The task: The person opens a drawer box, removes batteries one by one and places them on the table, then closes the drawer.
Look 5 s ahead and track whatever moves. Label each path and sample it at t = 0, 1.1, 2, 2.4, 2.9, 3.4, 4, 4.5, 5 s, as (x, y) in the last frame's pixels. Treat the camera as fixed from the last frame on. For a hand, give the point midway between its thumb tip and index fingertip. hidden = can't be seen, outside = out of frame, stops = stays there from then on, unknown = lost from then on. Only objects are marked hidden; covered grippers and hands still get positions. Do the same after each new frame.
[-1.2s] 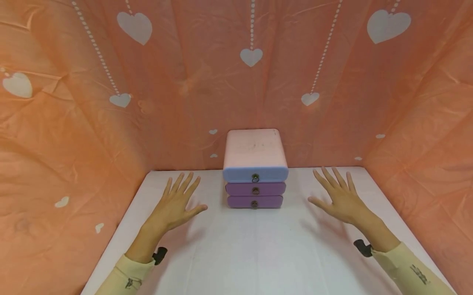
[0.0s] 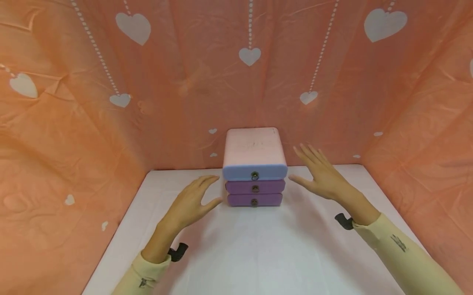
left hand: (217, 189) (239, 184) (249, 183) (251, 183) stops
right hand: (291, 163) (268, 149) (263, 144) unknown

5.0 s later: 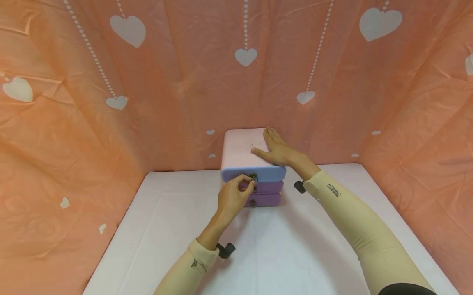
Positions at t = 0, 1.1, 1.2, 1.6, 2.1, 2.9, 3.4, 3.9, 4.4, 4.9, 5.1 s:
blue plastic drawer with ring pull: (253, 173) (254, 178) (254, 179) (254, 181) (254, 184) (255, 188) (256, 190) (255, 192) (255, 194) stops
black and green battery: hidden hidden hidden hidden hidden (269, 173) (270, 175) (270, 178) (271, 181) stops
green battery: hidden hidden hidden hidden hidden (272, 172) (273, 175) (274, 178) (274, 180) (274, 184) (274, 185)
left hand: (252, 183) (251, 190) (251, 191) (251, 195) (251, 200) (251, 206) (252, 210) (252, 216) (253, 220) (253, 224) (253, 226)

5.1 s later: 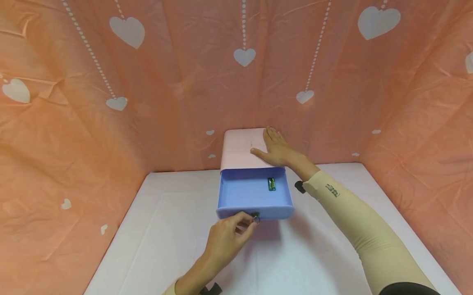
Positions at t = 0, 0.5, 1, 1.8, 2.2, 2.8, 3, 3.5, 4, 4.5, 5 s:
left hand: (252, 225) (253, 228) (253, 230) (253, 231) (253, 232) (250, 232) (249, 232) (253, 232) (254, 212) (259, 196) (262, 190)

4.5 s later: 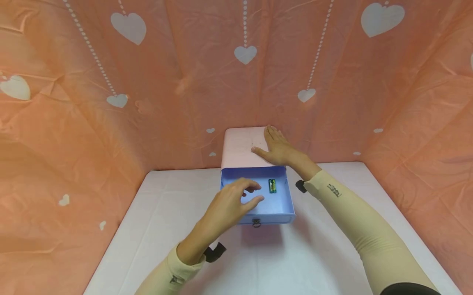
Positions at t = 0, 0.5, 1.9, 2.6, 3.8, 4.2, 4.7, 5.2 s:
black and green battery: (271, 186) (271, 186) (271, 186) (271, 186) (269, 187) (267, 187) (264, 185) (254, 185)
left hand: (259, 195) (262, 189) (266, 184) (267, 185) (267, 188) (265, 188) (263, 189) (253, 187)

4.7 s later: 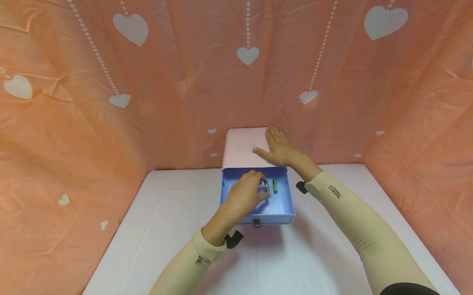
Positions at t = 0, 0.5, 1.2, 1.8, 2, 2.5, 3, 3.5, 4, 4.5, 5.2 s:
black and green battery: (266, 186) (256, 185) (242, 181) (223, 178) (218, 178) (211, 186) (205, 191) (205, 194) (202, 200) stops
left hand: (265, 190) (255, 188) (239, 183) (221, 179) (216, 181) (208, 187) (202, 192) (201, 196) (199, 202) stops

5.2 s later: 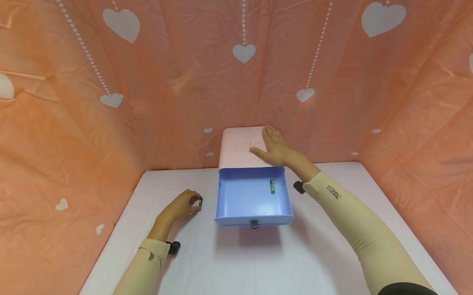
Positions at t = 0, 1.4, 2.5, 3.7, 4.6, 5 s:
left hand: (197, 205) (197, 203) (202, 188) (228, 185) (256, 188) (262, 189)

